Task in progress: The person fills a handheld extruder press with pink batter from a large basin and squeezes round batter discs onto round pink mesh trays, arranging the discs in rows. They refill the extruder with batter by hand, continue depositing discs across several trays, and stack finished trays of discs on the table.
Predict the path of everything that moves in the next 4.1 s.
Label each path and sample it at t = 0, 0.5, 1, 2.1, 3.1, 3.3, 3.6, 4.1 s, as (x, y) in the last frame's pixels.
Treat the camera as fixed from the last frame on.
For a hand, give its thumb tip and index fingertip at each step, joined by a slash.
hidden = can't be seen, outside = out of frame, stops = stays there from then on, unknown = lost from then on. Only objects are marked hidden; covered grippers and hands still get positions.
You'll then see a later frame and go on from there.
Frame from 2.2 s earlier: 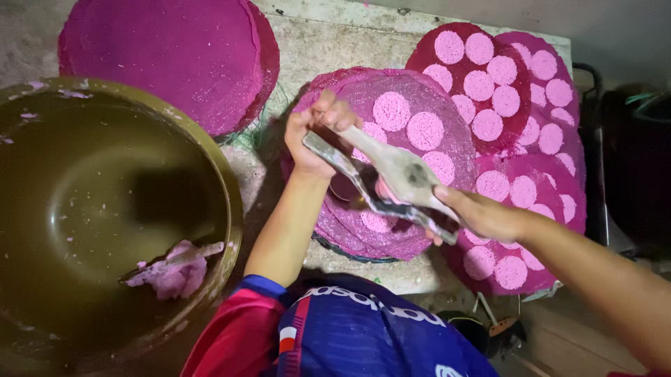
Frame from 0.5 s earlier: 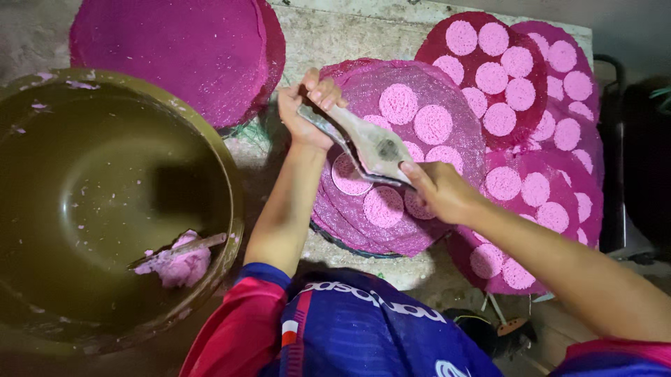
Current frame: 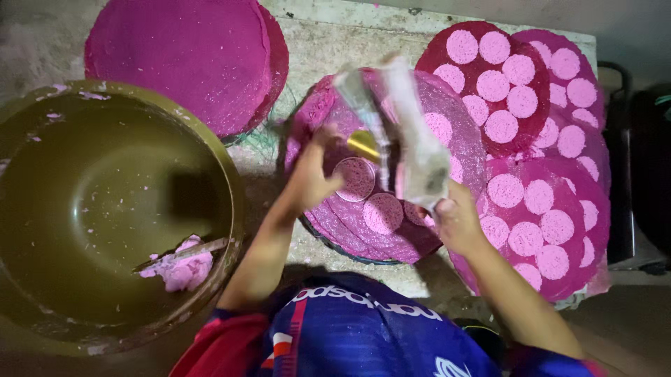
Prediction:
metal extruder press with brass nozzle: (409, 157) (467, 182) (222, 99) (201, 125) stops
white ring mold: (353, 179) (352, 182) (276, 266) (263, 274) stops
round pink mesh sheet with eight discs: (398, 162) (398, 162) (398, 162) (383, 167) (367, 172) (368, 174) (370, 175) (416, 173)
left hand: (348, 173)/(333, 128) (359, 217)/(341, 153) (286, 297)/(262, 249) (323, 182)/(314, 151) (312, 171)/(303, 148) (313, 173)/(307, 150) (313, 168)/(307, 159) (368, 146)/(360, 135)
right hand: (449, 202)/(414, 190) (492, 231)/(445, 223) (215, 143)/(250, 126) (488, 194)/(493, 182) (465, 170)/(475, 156) (462, 168)/(466, 158) (463, 164)/(467, 160) (536, 170)/(534, 165)

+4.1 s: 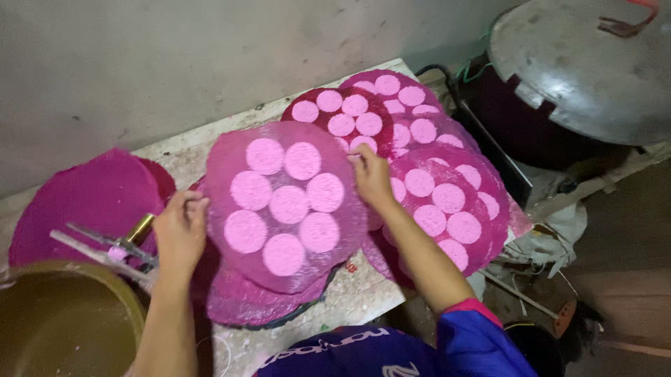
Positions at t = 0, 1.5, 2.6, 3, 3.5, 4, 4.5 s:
metal extruder press with brass nozzle: (118, 252) (115, 237) (273, 202) (259, 244) (259, 246) (251, 249) (265, 287)
round pink mesh sheet with eight discs: (287, 204) (372, 161) stops
left hand: (207, 201)/(200, 197) (223, 371)/(197, 351) (204, 267)/(196, 246) (133, 253)/(167, 250) (154, 256)/(179, 257) (139, 260)/(169, 261) (271, 304)/(279, 289)
right hand: (352, 157)/(351, 155) (120, 256)/(117, 239) (289, 213)/(286, 238) (266, 239)/(302, 262) (250, 250)/(284, 254) (250, 252)/(271, 252) (280, 318)/(286, 265)

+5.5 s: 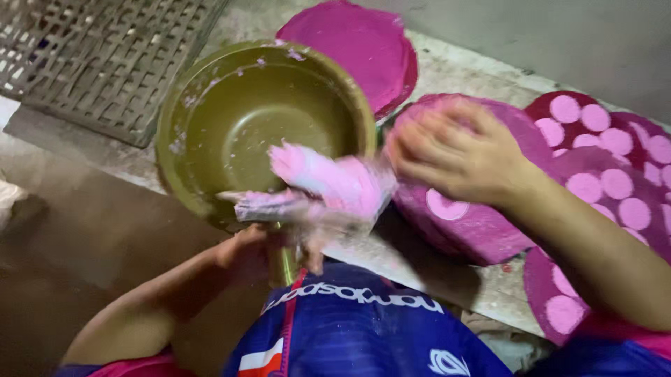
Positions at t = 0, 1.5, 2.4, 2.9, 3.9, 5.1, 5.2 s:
metal extruder press with brass nozzle: (309, 199) (173, 175) (262, 158) (244, 144) (209, 105) (310, 158) (332, 175)
batter-coated flat spatula: hidden (292, 221) (247, 164) (244, 164) (185, 73) (312, 218) (312, 218)
lump of pink batter: hidden (273, 215) (288, 222) stops
left hand: (290, 230)/(304, 225) (201, 196)/(202, 189) (260, 177)/(263, 137) (245, 157)/(229, 105) (222, 112)/(192, 78) (298, 201)/(321, 188) (316, 223)/(338, 203)
right hand: (419, 160)/(406, 155) (335, 239)/(323, 226) (283, 178)/(270, 160) (275, 178)/(273, 163) (259, 134)/(235, 85) (376, 139)/(380, 80) (393, 145)/(411, 75)

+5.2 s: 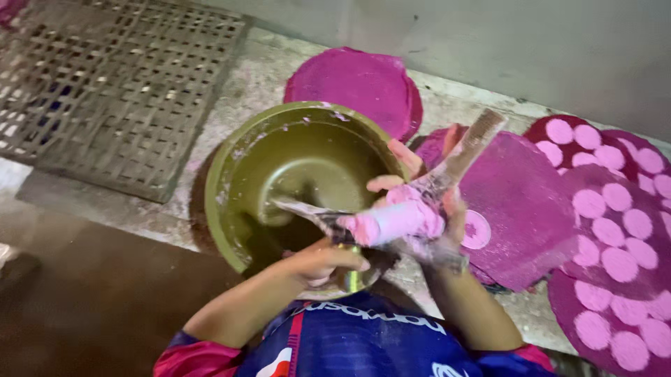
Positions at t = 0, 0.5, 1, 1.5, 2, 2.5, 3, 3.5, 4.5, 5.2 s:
metal extruder press with brass nozzle: (383, 220) (424, 300) (596, 232) (531, 225) (516, 214) (635, 257) outside (637, 308) (597, 297) (526, 264)
white ring mold: (472, 229) (472, 229) (472, 229) (472, 229) (472, 229) (472, 229) (501, 232) (534, 223) stops
stack of round pink mesh trays: (498, 204) (498, 204) (498, 204) (498, 204) (498, 204) (498, 204) (498, 204) (480, 206) (488, 210) (522, 204)
left hand: (364, 265)/(380, 242) (407, 304)/(407, 282) (574, 239)/(624, 179) (461, 166)/(474, 163) (453, 152)/(466, 155) (430, 171)/(439, 165) (470, 260)/(487, 206) (435, 186)/(409, 153) (442, 215)/(443, 207) (466, 177)/(511, 177)
right hand: (457, 196)/(455, 128) (492, 336)/(486, 307) outside/(580, 277) (572, 240)/(550, 276) (542, 234)/(533, 265) outside/(585, 256) outside/(610, 314) (664, 373)/(577, 302) (629, 354)/(549, 299) (561, 282)/(529, 305)

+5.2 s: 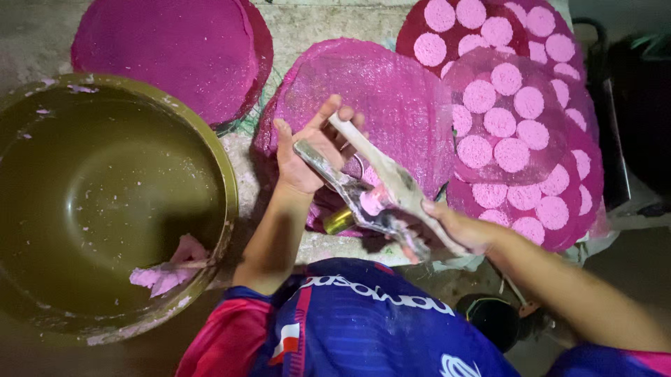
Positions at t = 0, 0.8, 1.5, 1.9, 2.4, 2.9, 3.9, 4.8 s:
metal extruder press with brass nozzle: (380, 197) (371, 155) (367, 147) (363, 141) (421, 131) (456, 141) (459, 146) (365, 153)
white ring mold: (350, 170) (350, 170) (350, 170) (350, 170) (342, 167) (330, 150) stops
stack of round pink mesh trays: (356, 136) (356, 136) (356, 136) (356, 136) (356, 136) (358, 135) (365, 144) (353, 112)
left hand: (276, 121)/(334, 102) (287, 107)/(298, 110) (282, 98)/(294, 100) (278, 88)/(291, 91) (348, 198)/(336, 145) (291, 122)/(246, 88) (305, 177)/(308, 163) (253, 83)/(304, 81)
right hand: (423, 200)/(404, 229) (400, 167)/(419, 193) (394, 158)/(409, 184) (390, 155)/(398, 166) (463, 170)/(421, 170) (491, 182)/(438, 173) (497, 185)/(445, 173) (408, 149)/(408, 186)

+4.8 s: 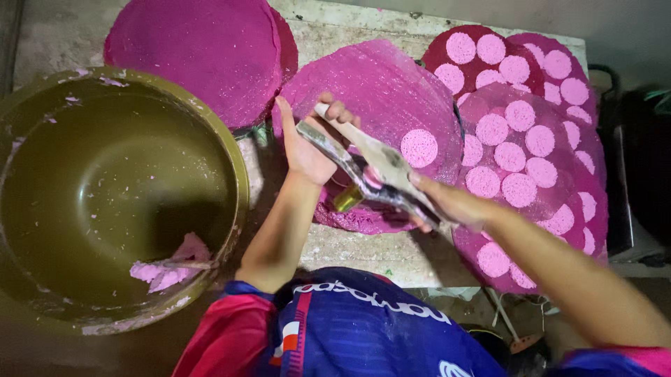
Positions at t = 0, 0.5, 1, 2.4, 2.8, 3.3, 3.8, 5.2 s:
metal extruder press with brass nozzle: (375, 176) (352, 156) (345, 142) (458, 151) (401, 181) (311, 341) (170, 287) (124, 248)
white ring mold: (347, 178) (347, 178) (347, 178) (339, 151) (322, 119) stops
batter-coated flat spatula: (176, 265) (176, 265) (176, 265) (176, 265) (176, 265) (176, 265) hidden (187, 244)
lump of pink batter: (174, 266) (174, 266) (174, 266) (174, 266) (174, 266) (174, 266) hidden (187, 246)
left hand: (274, 98)/(324, 101) (259, 111)/(285, 125) (249, 92)/(278, 109) (339, 176)/(320, 118) (367, 220)/(381, 142) (277, 350)/(308, 337) (123, 298)/(138, 277) (81, 244)/(100, 212)
right hand: (417, 177)/(413, 212) (381, 162)/(394, 187) (370, 154)/(385, 165) (483, 196)/(445, 202) (420, 232)/(420, 218) outside/(358, 327) (297, 236)/(288, 225) (239, 240)/(240, 230)

